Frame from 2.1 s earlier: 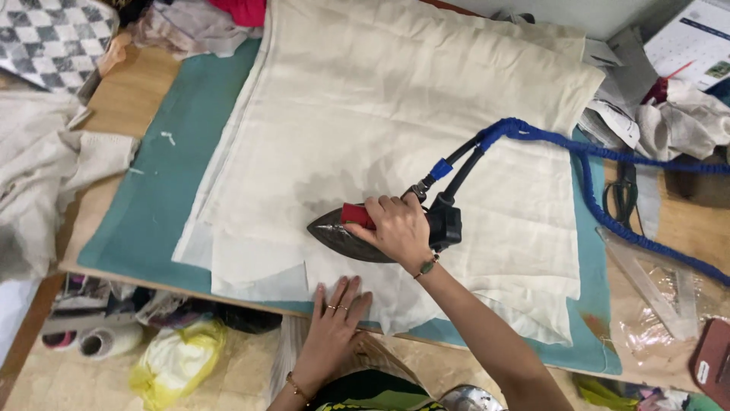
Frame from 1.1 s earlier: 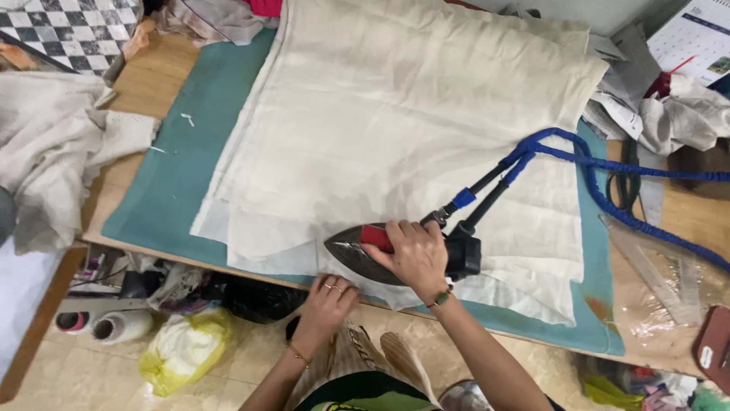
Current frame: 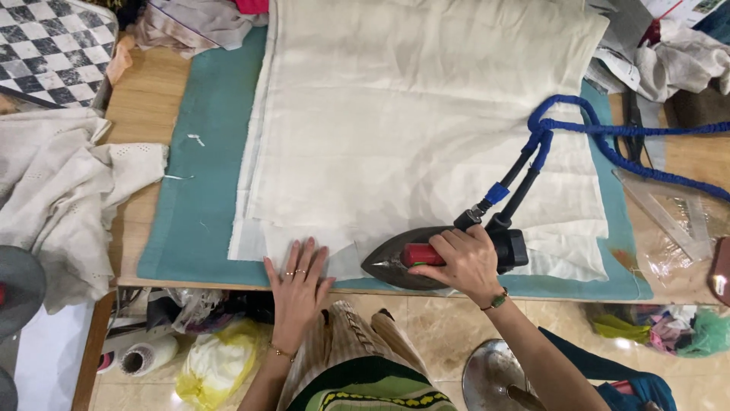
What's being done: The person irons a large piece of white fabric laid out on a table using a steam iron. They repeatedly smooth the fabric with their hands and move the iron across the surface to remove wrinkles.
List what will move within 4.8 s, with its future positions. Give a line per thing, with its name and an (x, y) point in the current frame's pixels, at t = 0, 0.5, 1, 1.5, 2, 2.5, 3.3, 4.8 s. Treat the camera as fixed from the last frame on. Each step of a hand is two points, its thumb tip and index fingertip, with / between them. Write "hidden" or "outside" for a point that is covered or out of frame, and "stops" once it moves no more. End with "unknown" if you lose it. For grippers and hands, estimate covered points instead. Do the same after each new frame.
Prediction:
steam iron with red handle and blue hose: (439, 257) (422, 224) (359, 217) (344, 238) (334, 248) (387, 227) (389, 193) (321, 205)
left hand: (333, 279)/(322, 248) (315, 297)/(304, 270) (305, 303)/(300, 290) (252, 283)/(243, 271) (242, 256)/(231, 258) (272, 248)/(242, 246) (289, 230)/(273, 215) (269, 257)/(261, 272)
right hand: (409, 269)/(438, 247) (391, 204)/(422, 202) (321, 211)/(357, 196) (303, 243)/(336, 224) (295, 264)/(327, 237) (354, 224)/(390, 208) (353, 172)/(385, 167) (275, 195)/(308, 180)

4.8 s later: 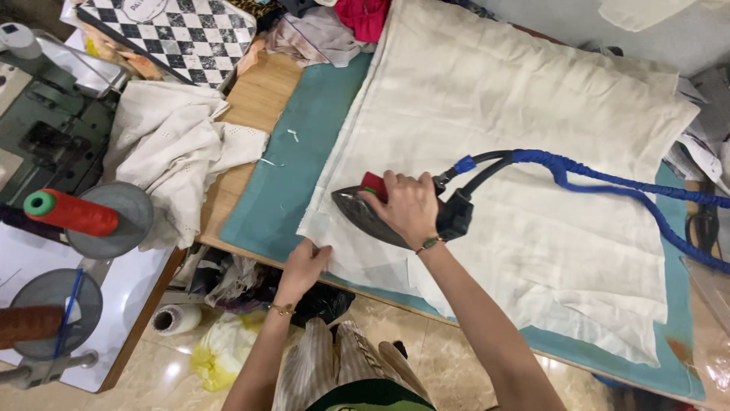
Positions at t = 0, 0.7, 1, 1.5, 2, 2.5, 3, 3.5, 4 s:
steam iron with red handle and blue hose: (397, 212) (369, 243) (373, 222) (374, 224) (455, 228) (492, 230) (536, 201) (564, 209) (610, 254)
left hand: (328, 248)/(316, 259) (306, 272)/(291, 262) (308, 274)/(299, 264) (337, 275)/(333, 266) (358, 278)/(352, 253) (404, 273)/(400, 238) (421, 276)/(411, 243) (539, 322)/(539, 284) (582, 348)/(590, 324)
right hand: (360, 192)/(391, 187) (329, 243)/(362, 230) (333, 206)/(365, 200) (336, 213)/(371, 207) (421, 213)/(452, 203) (460, 212)/(495, 216) (512, 181)/(540, 179) (537, 198)/(563, 191) (583, 251)/(601, 237)

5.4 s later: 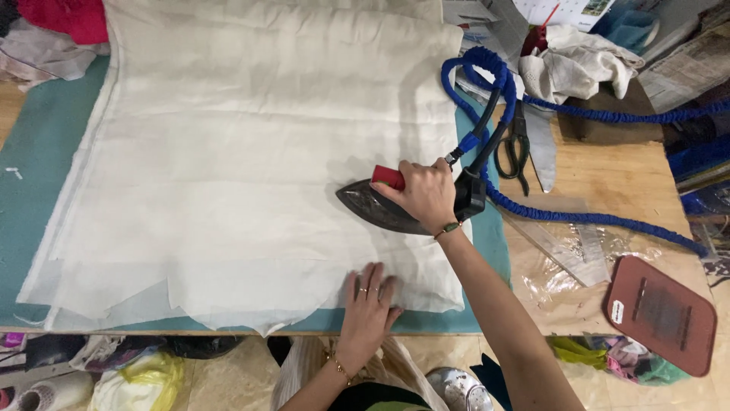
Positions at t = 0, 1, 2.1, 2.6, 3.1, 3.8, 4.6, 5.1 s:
steam iron with red handle and blue hose: (411, 200) (397, 265) (368, 214) (339, 212) (379, 197) (379, 198) (367, 213) (351, 237)
left hand: (401, 308)/(389, 277) (354, 329)/(352, 310) (314, 356)/(304, 321) (289, 302)/(285, 287) (273, 249)/(280, 242) (288, 248)/(282, 244) (314, 280)/(307, 253) (320, 285)/(304, 257)
right hand: (372, 184)/(409, 183) (360, 273)/(395, 253) (328, 193)/(364, 192) (296, 199)/(337, 194) (341, 172)/(379, 175) (340, 174)/(378, 179) (328, 194)/(366, 197) (311, 228)/(350, 221)

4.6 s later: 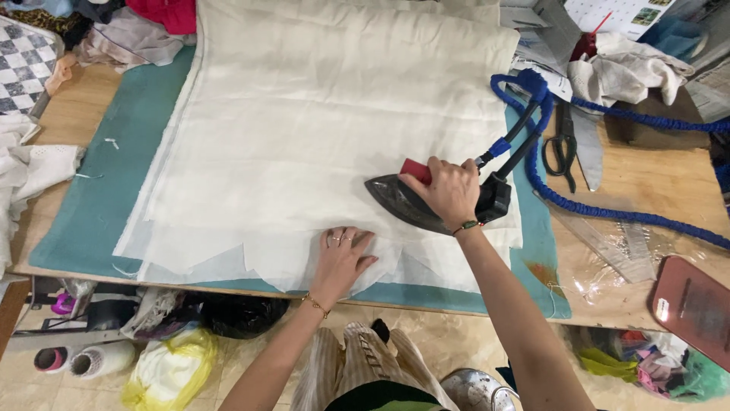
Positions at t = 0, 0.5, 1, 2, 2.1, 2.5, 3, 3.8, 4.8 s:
steam iron with red handle and blue hose: (436, 196) (422, 216) (411, 221) (396, 191) (401, 180) (405, 166) (404, 166) (402, 167) (404, 242)
left hand: (375, 259)/(370, 234) (382, 264)/(369, 236) (356, 256)/(335, 234) (341, 262)/(335, 248) (347, 262)/(340, 244) (330, 243)/(334, 230) (330, 225)/(327, 227) (379, 233)/(375, 219) (376, 339)/(377, 313)
right hand: (401, 176)/(435, 181) (385, 204)/(421, 201) (372, 217)/(407, 208) (358, 186)/(393, 174) (363, 168)/(398, 159) (368, 148)/(404, 149) (367, 147)/(402, 150) (365, 148)/(402, 150) (367, 251)/(399, 228)

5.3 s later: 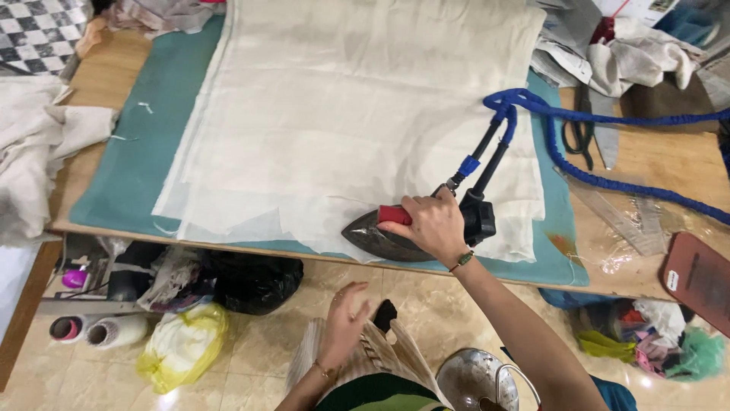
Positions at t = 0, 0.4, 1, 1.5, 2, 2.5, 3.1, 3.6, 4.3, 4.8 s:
steam iron with red handle and blue hose: (417, 228) (408, 233) (412, 248) (358, 244) (414, 259) (456, 172) (475, 200) (492, 219) (477, 212) (501, 156)
left hand: (372, 301)/(368, 285) (357, 291)/(362, 286) (325, 296)/(330, 293) (320, 294)/(326, 290) (299, 287)/(303, 284) (364, 288)/(365, 277) (502, 316)/(512, 279) (501, 350)/(510, 345) (537, 296)/(540, 282) (549, 271)/(536, 259)
right hand: (379, 230)/(416, 218) (370, 237)/(407, 222) (375, 259)/(407, 237) (315, 244)/(353, 227) (377, 256)/(407, 237) (427, 162)/(456, 157) (444, 205)/(470, 190) (461, 234)/(490, 216) (453, 224)/(470, 202) (482, 173)/(479, 147)

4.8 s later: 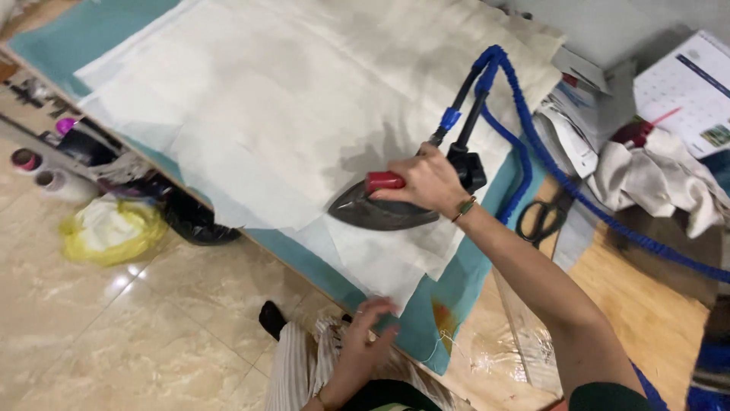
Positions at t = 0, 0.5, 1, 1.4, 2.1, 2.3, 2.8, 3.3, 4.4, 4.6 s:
steam iron with red handle and blue hose: (405, 194) (420, 198) (421, 231) (422, 243) (412, 208) (408, 215) (376, 170) (354, 131) (392, 142) (390, 119)
left hand: (398, 331)/(397, 314) (380, 307)/(383, 300) (382, 311)/(390, 303) (347, 315)/(354, 312) (398, 309)/(394, 302) (392, 324)/(393, 316) (368, 321)/(366, 311) (317, 222)/(301, 190) (263, 205)/(261, 182) (269, 207)/(274, 184)
right hand: (372, 200)/(394, 175) (398, 224)/(413, 186) (412, 270)/(415, 226) (418, 291)/(421, 246) (383, 230)/(408, 199) (381, 238)/(401, 205) (340, 139)/(377, 148) (320, 100)/(357, 111) (369, 112)/(407, 124) (371, 88)/(405, 88)

